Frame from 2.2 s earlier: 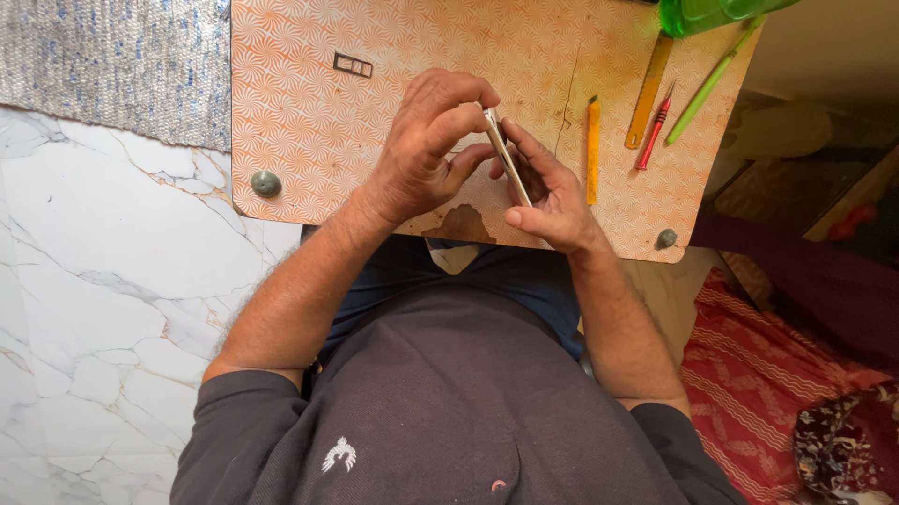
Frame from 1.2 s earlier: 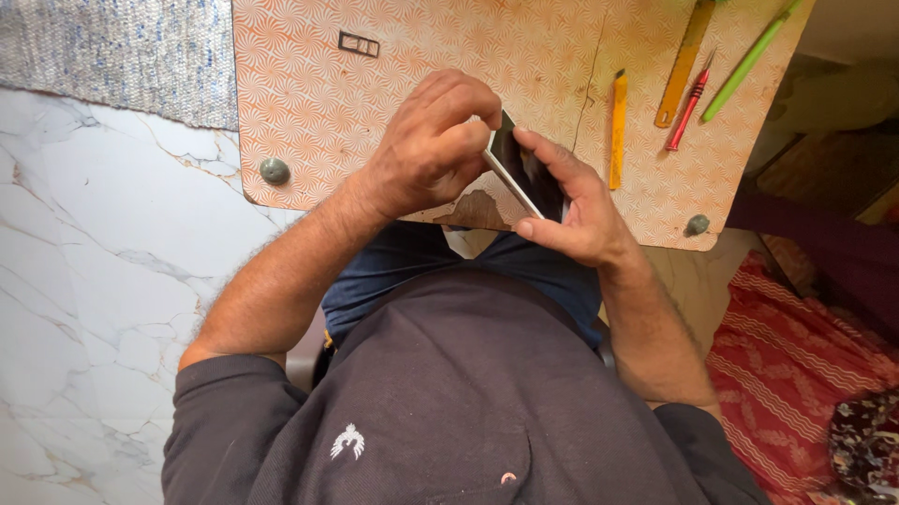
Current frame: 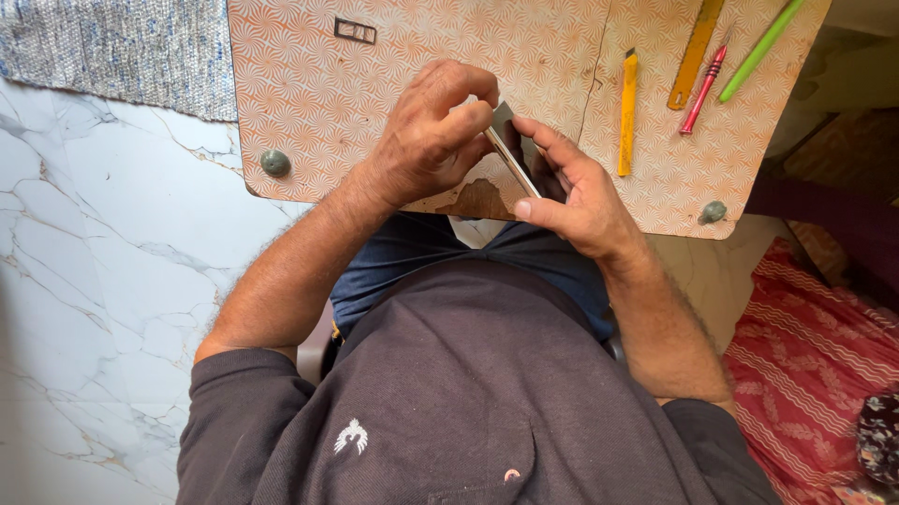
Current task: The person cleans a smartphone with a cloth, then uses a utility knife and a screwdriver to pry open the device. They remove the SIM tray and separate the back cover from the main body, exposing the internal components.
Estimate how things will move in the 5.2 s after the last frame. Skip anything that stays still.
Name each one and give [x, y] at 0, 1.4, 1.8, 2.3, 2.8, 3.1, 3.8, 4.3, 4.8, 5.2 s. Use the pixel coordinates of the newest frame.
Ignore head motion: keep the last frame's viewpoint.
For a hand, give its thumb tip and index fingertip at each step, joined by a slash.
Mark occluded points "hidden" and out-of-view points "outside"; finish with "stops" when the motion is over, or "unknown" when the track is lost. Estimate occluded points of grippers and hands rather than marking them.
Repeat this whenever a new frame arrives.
white and gold smartphone: [518, 154] [515, 155] [524, 134] [564, 101] [548, 156] [546, 189] [530, 206] [523, 206] stops
left hand: [493, 142]/[488, 120] [500, 135]/[493, 127] [506, 142]/[483, 66] [537, 157]/[544, 118] [534, 133]/[520, 99] [525, 169]/[508, 140] [527, 186]/[497, 162] [517, 184]/[491, 166] [510, 174]/[493, 156] [507, 170]/[490, 153]
right hand: [520, 209]/[519, 124] [520, 208]/[521, 123] [519, 199]/[553, 96] [580, 106]/[534, 74] [536, 185]/[529, 83] [538, 222]/[522, 121] [530, 235]/[508, 141] [522, 233]/[506, 138] [519, 221]/[506, 139] [520, 216]/[506, 138]

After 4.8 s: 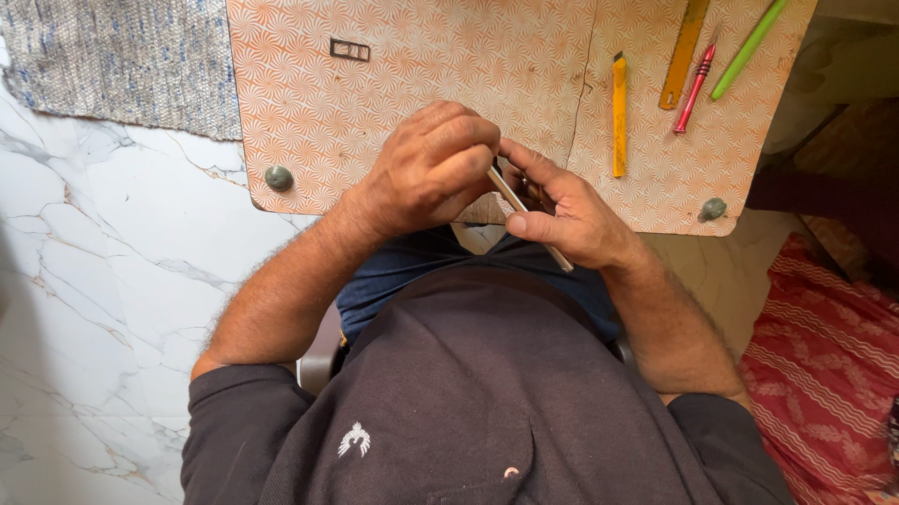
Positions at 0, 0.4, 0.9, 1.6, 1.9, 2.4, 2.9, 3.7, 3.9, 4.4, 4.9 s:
white and gold smartphone: [518, 205] [519, 203] [520, 194] [518, 190] [515, 190] [515, 187] [515, 184] [519, 182] [521, 181] [514, 165] [505, 154]
left hand: [502, 178]/[483, 162] [499, 175]/[480, 159] [511, 178]/[498, 145] [513, 181]/[503, 143] [514, 180]/[494, 149] [501, 172]/[489, 150] [493, 165]/[487, 152] [492, 166]/[491, 150] [508, 176]/[507, 163] [529, 218]/[528, 204] [535, 229]/[532, 230]
right hand: [514, 224]/[499, 145] [514, 219]/[499, 144] [531, 177]/[494, 134] [525, 165]/[493, 129] [523, 165]/[494, 128] [527, 161]/[495, 123] [527, 162]/[494, 126] [530, 161]/[496, 122] [531, 153]/[494, 119] [534, 141]/[490, 110] [525, 151]/[491, 113]

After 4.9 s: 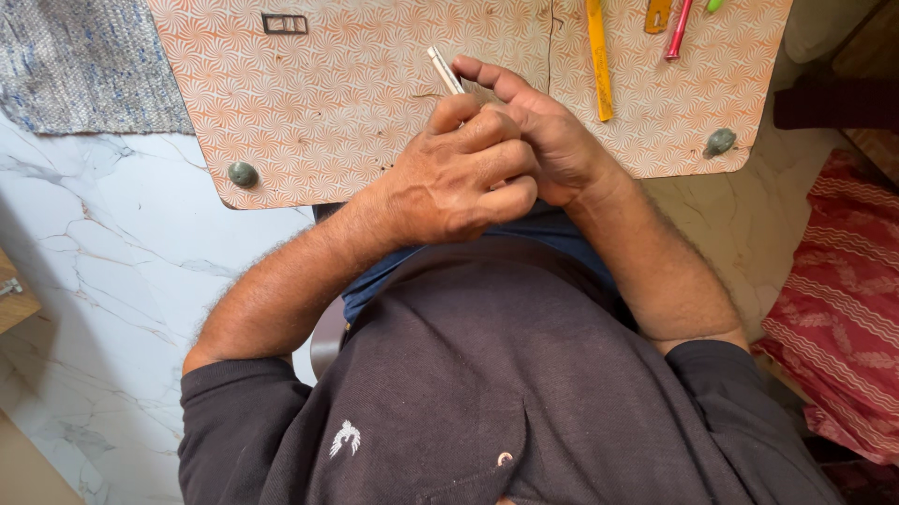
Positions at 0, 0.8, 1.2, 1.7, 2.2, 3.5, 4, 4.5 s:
white and gold smartphone: [475, 112] [496, 95] [479, 91] [473, 91] [454, 100] [526, 165] [517, 190] [506, 180]
left hand: [517, 193]/[513, 195] [528, 181]/[521, 159] [525, 182]/[518, 181] [524, 185]/[514, 186] [502, 197]/[506, 196] [513, 170]/[480, 120] [509, 203]/[478, 161] [494, 195]/[488, 153]
right hand: [496, 106]/[459, 67] [522, 59]/[469, 88] [503, 76]/[460, 54] [498, 81]/[465, 53] [488, 100]/[452, 78] [530, 227]/[461, 127] [506, 248]/[486, 154] [515, 242]/[469, 139]

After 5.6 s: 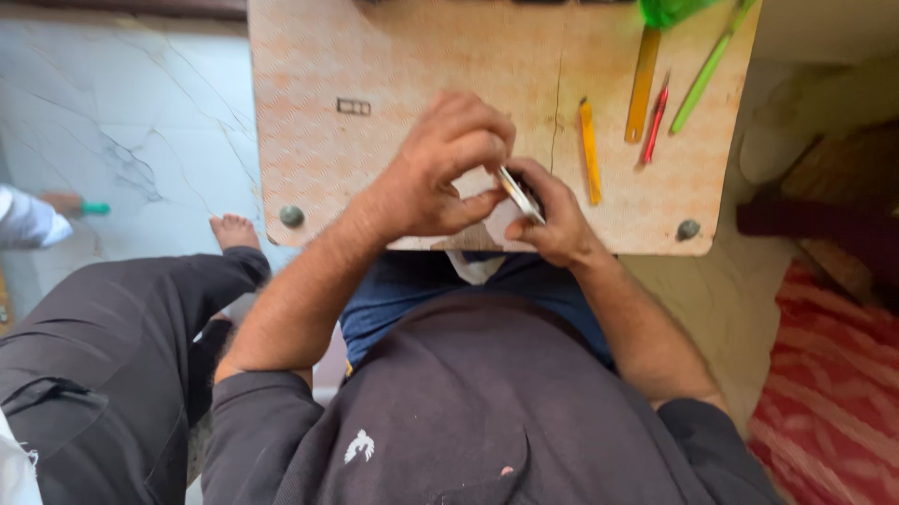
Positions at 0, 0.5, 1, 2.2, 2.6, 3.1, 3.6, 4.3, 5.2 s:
white and gold smartphone: [517, 192] [515, 198] [517, 202] [505, 208] [507, 218] [506, 219] [501, 207] [508, 204] [495, 200]
left hand: [502, 193]/[490, 168] [512, 213]/[504, 179] [510, 216]/[517, 183] [496, 218]/[483, 178] [494, 220]/[479, 176] [489, 212]/[479, 176] [495, 204]/[482, 175] [509, 232]/[512, 203] [495, 242]/[498, 218]
right hand: [505, 239]/[499, 170] [496, 230]/[491, 170] [492, 225]/[490, 176] [514, 234]/[484, 182] [508, 227]/[485, 185] [520, 205]/[484, 182] [525, 177]/[484, 166] [526, 168]/[490, 172] [512, 175]/[472, 170]

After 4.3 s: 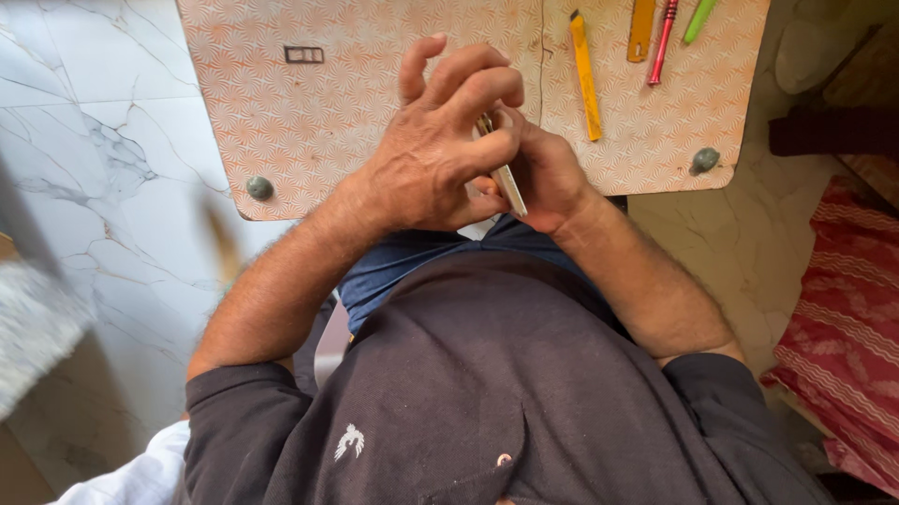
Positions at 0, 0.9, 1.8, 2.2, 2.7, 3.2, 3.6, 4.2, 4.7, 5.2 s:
white and gold smartphone: [494, 151] [480, 149] [478, 155] [480, 157] [490, 128] [469, 121] [479, 142] [490, 159] [488, 155] [499, 100]
left hand: [497, 185]/[496, 152] [483, 197]/[481, 170] [475, 209]/[473, 186] [476, 207]/[472, 186] [497, 187]/[491, 169] [479, 155]/[453, 42] [489, 173]/[466, 79] [489, 189]/[495, 108] [485, 194]/[496, 114] [465, 164]/[476, 89]
right hand: [513, 105]/[472, 115] [497, 116]/[453, 114] [488, 130]/[448, 136] [485, 131]/[444, 134] [502, 148]/[458, 118] [486, 194]/[476, 90] [534, 184]/[471, 88] [506, 196]/[459, 84] [492, 198]/[482, 69] [473, 182]/[506, 50]

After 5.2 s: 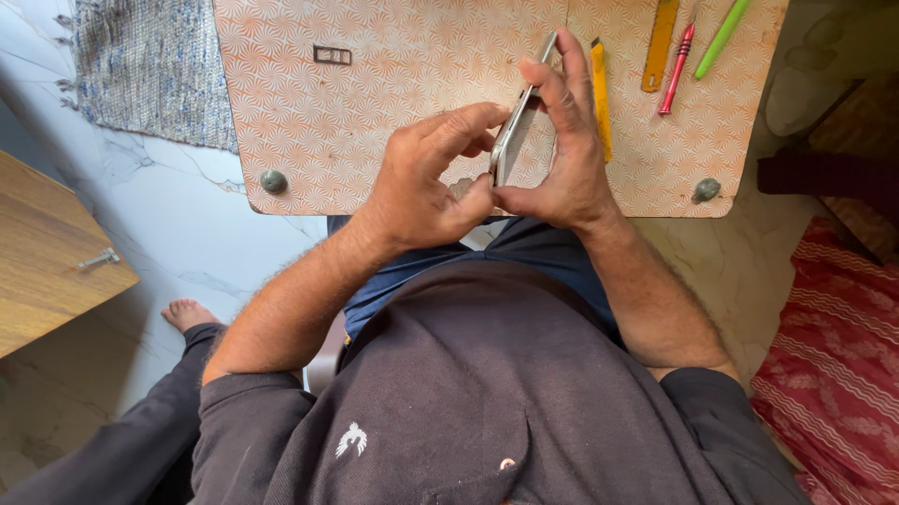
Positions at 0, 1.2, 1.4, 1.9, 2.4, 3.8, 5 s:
white and gold smartphone: [520, 118] [515, 113] [518, 112] [507, 122] [475, 90] [488, 112] [493, 117]
left hand: [483, 177]/[502, 106] [460, 150]/[474, 112] [470, 157]/[481, 117] [482, 126]/[505, 123] [483, 129]/[469, 73] [501, 108]/outside [499, 90]/[474, 9]
right hand: [485, 195]/[529, 71] [477, 183]/[536, 72] [477, 181]/[534, 70] [470, 219]/[535, 83] [489, 179]/[514, 91] [507, 176]/[506, 106] [519, 177]/[513, 108]

